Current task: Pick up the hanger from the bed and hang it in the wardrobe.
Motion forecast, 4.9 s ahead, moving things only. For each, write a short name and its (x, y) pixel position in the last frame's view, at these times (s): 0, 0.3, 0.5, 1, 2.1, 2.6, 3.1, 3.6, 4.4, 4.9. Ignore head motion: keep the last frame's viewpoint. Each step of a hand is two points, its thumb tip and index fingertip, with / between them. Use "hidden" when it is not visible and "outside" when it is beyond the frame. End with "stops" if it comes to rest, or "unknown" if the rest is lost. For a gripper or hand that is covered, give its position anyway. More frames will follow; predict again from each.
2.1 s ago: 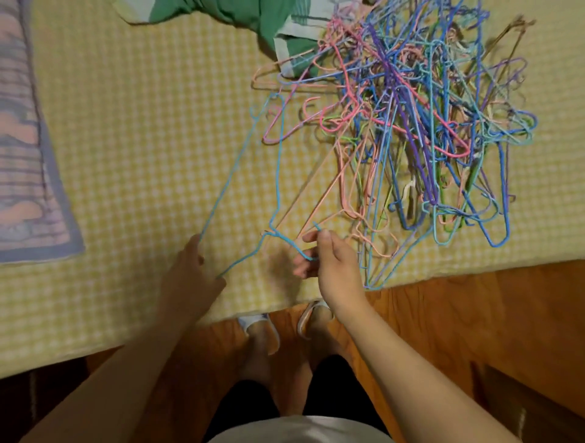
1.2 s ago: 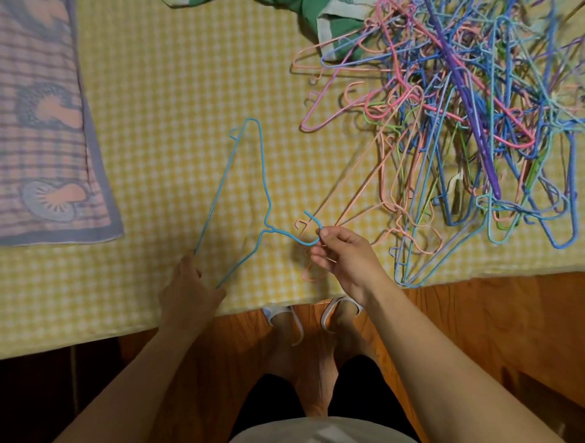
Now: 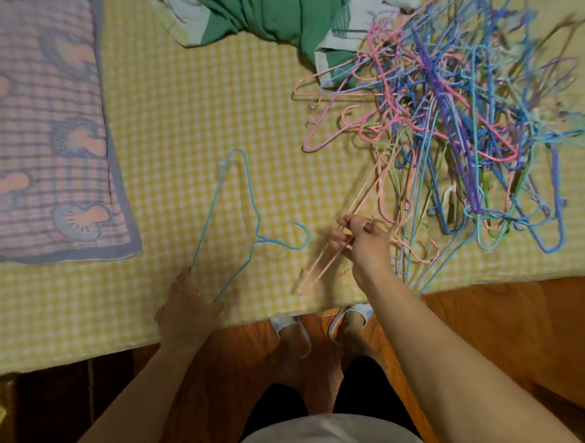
bright blue hanger: (229, 228) (220, 202) (247, 140) hidden hidden hidden hidden hidden hidden hidden
peach pink hanger: (346, 228) (360, 240) (476, 213) hidden hidden hidden hidden hidden hidden hidden
left hand: (223, 299)/(188, 269) (211, 295)/(171, 255) (223, 265)/(176, 208) outside unknown
right hand: (354, 220)/(344, 222) (336, 225)/(330, 216) (400, 195)/(407, 175) unknown

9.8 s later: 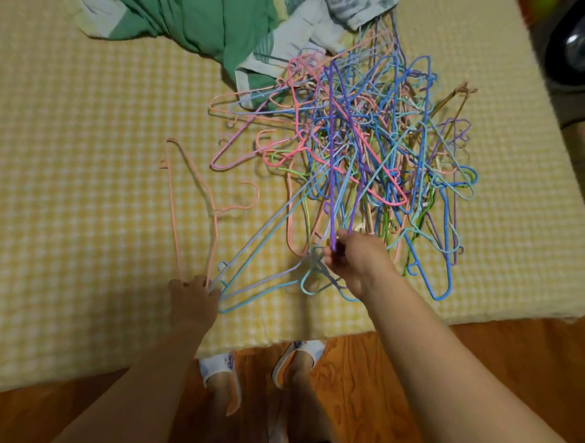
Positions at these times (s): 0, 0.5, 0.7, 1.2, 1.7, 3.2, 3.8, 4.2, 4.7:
peach pink hanger: (192, 219) (154, 167) (131, 189) (74, 268) (84, 159) (284, 58) outside hidden hidden
turquoise hanger: (370, 210) (370, 210) (370, 210) (413, 235) (415, 247) outside outside hidden hidden
pale lavender hanger: (276, 239) (266, 240) (273, 230) (257, 247) (258, 252) (342, 233) hidden hidden hidden
dark purple hanger: (346, 160) (358, 154) (382, 149) (382, 149) (382, 149) (382, 149) hidden hidden hidden
left hand: (208, 296)/(206, 307) (177, 269)/(189, 274) (176, 262)/(188, 274) (137, 283)/(143, 298) (131, 257)/(153, 280) (308, 186)/(327, 189) outside unknown
right hand: (340, 238)/(336, 235) (413, 221)/(387, 227) (385, 252)/(371, 253) (389, 286)/(393, 285) (383, 260)/(373, 265) outside outside outside unknown

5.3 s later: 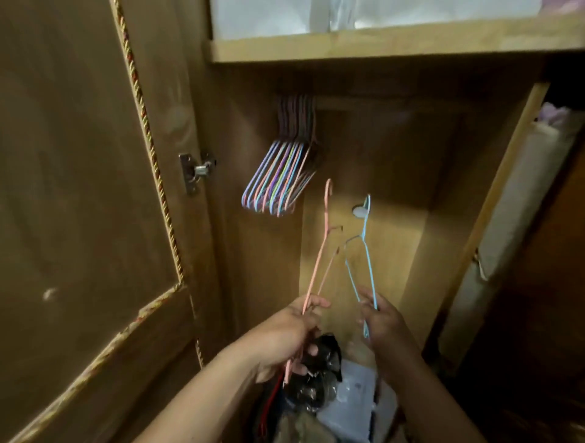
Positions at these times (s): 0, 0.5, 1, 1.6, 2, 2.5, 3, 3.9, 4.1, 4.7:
peach pink hanger: (314, 283) (288, 127) (280, 137) (255, 138) (255, 138) hidden hidden hidden hidden hidden
turquoise hanger: (364, 274) (380, 188) (364, 180) (324, 167) (295, 165) (290, 168) hidden hidden hidden hidden
left hand: (319, 309)/(333, 306) (323, 158)/(332, 170) (308, 162)/(311, 179) (284, 182)/(280, 170) (258, 185)/(257, 172) (216, 238)/(216, 221) unknown
right hand: (363, 302)/(355, 289) (374, 207)/(368, 198) (361, 193)/(354, 190) (316, 172)/(322, 168) (285, 173)/(294, 171) (252, 207)/(261, 189) unknown

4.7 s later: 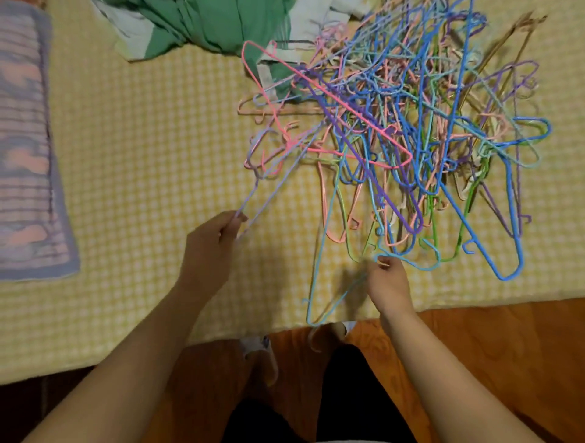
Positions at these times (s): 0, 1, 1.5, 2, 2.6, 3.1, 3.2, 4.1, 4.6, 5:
pale lavender hanger: (274, 183) (236, 181) (235, 148) (252, 124) (154, 230) (13, 325) outside hidden hidden hidden
light blue hanger: (343, 247) (338, 251) (347, 230) (355, 243) (369, 253) (350, 293) (337, 310) hidden hidden hidden
left hand: (237, 220)/(248, 220) (222, 140)/(230, 145) (216, 115)/(213, 114) (256, 104)/(255, 112) (132, 211)/(153, 223) (79, 276)/(103, 285) (111, 275)/(131, 286) unknown
right hand: (368, 262)/(370, 260) (367, 237)/(352, 244) (350, 211)/(345, 220) (364, 191)/(362, 205) (380, 189)/(376, 208) (351, 215)/(343, 229) (357, 231)/(357, 195) unknown

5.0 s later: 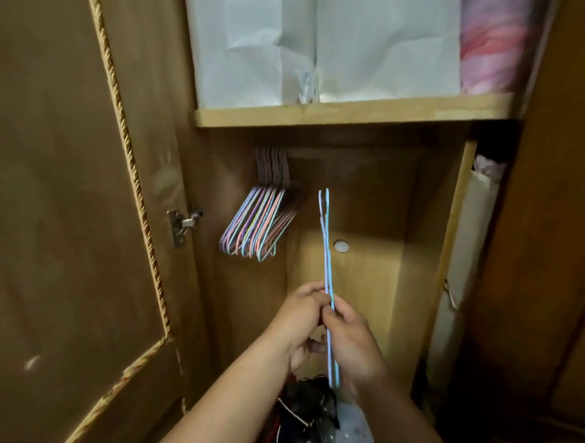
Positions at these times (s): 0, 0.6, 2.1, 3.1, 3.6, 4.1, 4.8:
pale lavender hanger: (327, 288) (292, 201) (270, 229) hidden hidden hidden hidden
light blue hanger: (332, 288) (332, 234) (277, 229) hidden hidden hidden hidden
left hand: (327, 297)/(337, 287) (290, 213)/(298, 204) (160, 320)/(174, 314) unknown
right hand: (322, 311)/(307, 297) (329, 242)/(320, 235) (177, 279)/(160, 274) unknown

